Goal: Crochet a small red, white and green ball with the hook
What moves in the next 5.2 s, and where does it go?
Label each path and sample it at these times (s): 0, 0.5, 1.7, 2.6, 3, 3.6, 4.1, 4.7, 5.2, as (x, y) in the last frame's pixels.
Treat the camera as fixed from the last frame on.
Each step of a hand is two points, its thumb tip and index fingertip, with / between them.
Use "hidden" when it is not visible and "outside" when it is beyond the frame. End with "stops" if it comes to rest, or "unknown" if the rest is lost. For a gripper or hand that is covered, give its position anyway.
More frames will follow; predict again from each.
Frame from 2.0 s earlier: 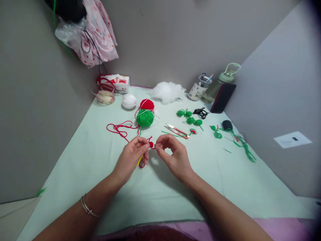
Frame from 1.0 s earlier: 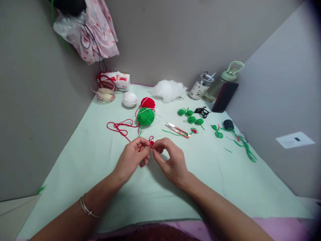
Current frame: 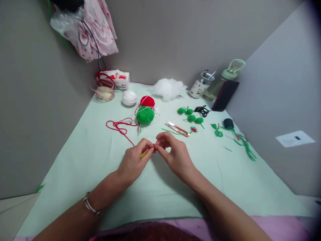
yellow-handled crochet hook: (144, 154) (146, 153) hidden (141, 158) (141, 159) (140, 162) (140, 161) (138, 164) (139, 164)
right hand: (157, 146)/(157, 141) (158, 147)/(154, 142) (160, 146)/(156, 148) (155, 147)/(152, 147) (157, 145)/(154, 149) (158, 145)/(157, 148) (155, 146)/(154, 146) (160, 145)/(158, 148) (155, 145)/(154, 146)

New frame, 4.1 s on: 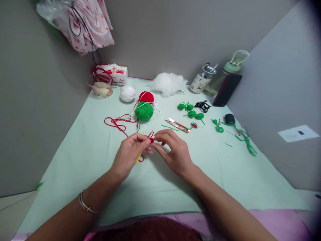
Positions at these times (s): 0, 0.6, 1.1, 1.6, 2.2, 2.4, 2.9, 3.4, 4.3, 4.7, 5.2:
small red crochet piece: (151, 141) (151, 141) (151, 141) (150, 141) (144, 140) (146, 141) (149, 144) (144, 136) (145, 137) (146, 139) (146, 136)
orange thread snips: (178, 125) (178, 125) (178, 125) (178, 125) (178, 125) (178, 125) (178, 125) (173, 123) (160, 140) (162, 135) (153, 134)
small red, white and green crochet ball: (194, 125) (194, 125) (194, 125) (194, 125) (194, 125) (194, 125) (194, 125) (194, 125) (181, 136) (183, 135) (185, 134)
left hand: (152, 139)/(148, 143) (153, 142)/(148, 144) (153, 142)/(147, 144) (156, 140)/(146, 145) (152, 135)/(141, 142) (153, 136)/(141, 142) (152, 141)/(145, 142) (146, 136)/(139, 134) (148, 136)/(141, 136) (149, 137)/(142, 137) (144, 136)/(140, 136)
right hand: (154, 143)/(153, 142) (159, 141)/(158, 144) (154, 142)/(153, 143) (153, 142)/(153, 147) (157, 136)/(157, 145) (158, 132)/(159, 140) (152, 137)/(153, 144) (178, 126)/(175, 123) (152, 141)/(156, 151) (159, 133)/(159, 142) (161, 133)/(155, 127)

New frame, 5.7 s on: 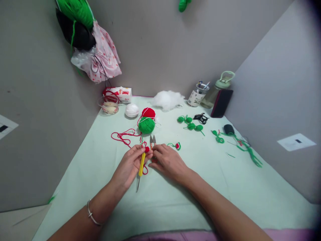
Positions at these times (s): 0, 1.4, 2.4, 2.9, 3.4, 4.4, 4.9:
small red crochet piece: (147, 149) (154, 160) stops
yellow-handled crochet hook: (142, 165) (147, 171) stops
orange thread snips: (153, 145) hidden hidden (185, 132) stops
loose white yarn strand: (157, 122) (162, 122) (165, 121) (164, 122) (166, 127) (162, 122) (162, 124)
left hand: (146, 149)/(143, 149) (152, 129)/(154, 118) (137, 109)/(138, 105) (158, 117)/(156, 120) (165, 123)/(162, 125) (160, 119)/(156, 122) (161, 117)/(157, 123)
right hand: (149, 163)/(152, 158) (160, 121)/(161, 116) (168, 112)/(170, 116) (164, 117)/(164, 112) (167, 114)/(168, 114) (164, 118)/(167, 122) (162, 122)/(164, 123)

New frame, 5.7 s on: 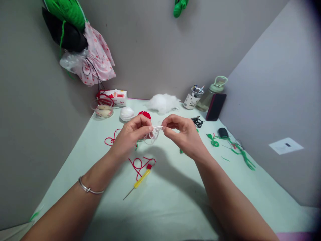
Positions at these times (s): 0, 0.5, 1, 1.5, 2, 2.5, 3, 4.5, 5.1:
loose white yarn strand: (155, 132) (159, 132) (158, 131) (157, 129) (153, 126) (165, 120) (165, 120) (145, 111) (138, 129)
left hand: (155, 127)/(151, 130) (158, 130)/(157, 130) (157, 127)/(157, 131) (154, 125)/(154, 129) (146, 116)/(144, 123) (121, 107)/(121, 114) (85, 99)/(84, 100) (117, 102)/(113, 109) (138, 115)/(134, 120)
right hand: (162, 129)/(164, 132) (164, 130)/(164, 132) (158, 126)/(162, 129) (155, 133)/(161, 128) (158, 128)/(164, 126) (171, 114)/(170, 118) (170, 115)/(170, 118) unknown

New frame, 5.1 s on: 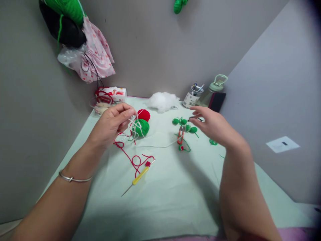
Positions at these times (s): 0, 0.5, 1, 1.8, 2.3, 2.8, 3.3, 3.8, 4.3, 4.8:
small red crochet piece: (147, 163) (147, 163) (147, 163) (147, 163) (155, 172) (166, 184) (172, 190) (180, 199) (200, 191) (199, 195)
yellow-handled crochet hook: (140, 175) (140, 175) (140, 175) (140, 175) (135, 194) (181, 206) (196, 196) (196, 199) (222, 199) (221, 200)
loose white yarn strand: (136, 126) (138, 127) (156, 132) (90, 115) (99, 142) stops
left hand: (136, 112)/(132, 116) (122, 98)/(117, 98) (147, 116)/(148, 107) (95, 100)/(93, 98) (156, 150)/(159, 148) (167, 168)/(164, 160) (179, 191)/(171, 173) (184, 197)/(173, 171) (161, 157)/(162, 148) (162, 149)/(156, 133)
right hand: (189, 118)/(187, 110) (161, 120)/(158, 125) (161, 123)/(156, 130) (170, 130)/(166, 132) (143, 185)/(143, 187) (181, 204)/(170, 209) (191, 191)/(186, 185) (181, 198)/(184, 191) (197, 185)/(199, 185) (198, 189)/(196, 186)

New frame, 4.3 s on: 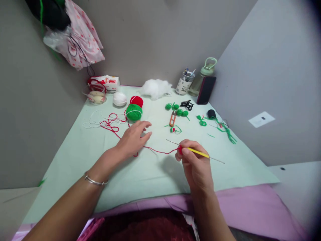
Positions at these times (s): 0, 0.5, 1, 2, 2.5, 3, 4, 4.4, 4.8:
small red crochet piece: (181, 151) (179, 153) (190, 163) (165, 169) (168, 166) (171, 162) (162, 160) (161, 159) (166, 161)
yellow-handled crochet hook: (196, 152) (194, 153) (199, 155) (173, 152) (177, 151) (190, 158) (190, 169) (189, 177) (190, 165)
loose white yarn strand: (94, 122) (94, 122) (99, 122) (121, 133) (123, 135) (127, 135) (125, 138) (125, 138) (127, 140)
left hand: (152, 134)/(153, 128) (155, 130)/(149, 117) (151, 128)/(150, 127) (151, 146)/(151, 140) (162, 151)/(167, 155) (161, 149)/(158, 137) (165, 158)/(166, 143) (167, 158)/(164, 143) (161, 150)/(162, 142)
right hand: (179, 148)/(181, 149) (179, 150)/(179, 150) (188, 157)/(185, 156) (159, 157)/(159, 159) (163, 155)/(162, 158) (175, 155)/(173, 154) (168, 162)/(163, 160) (167, 161)/(162, 159) (170, 157)/(167, 157)

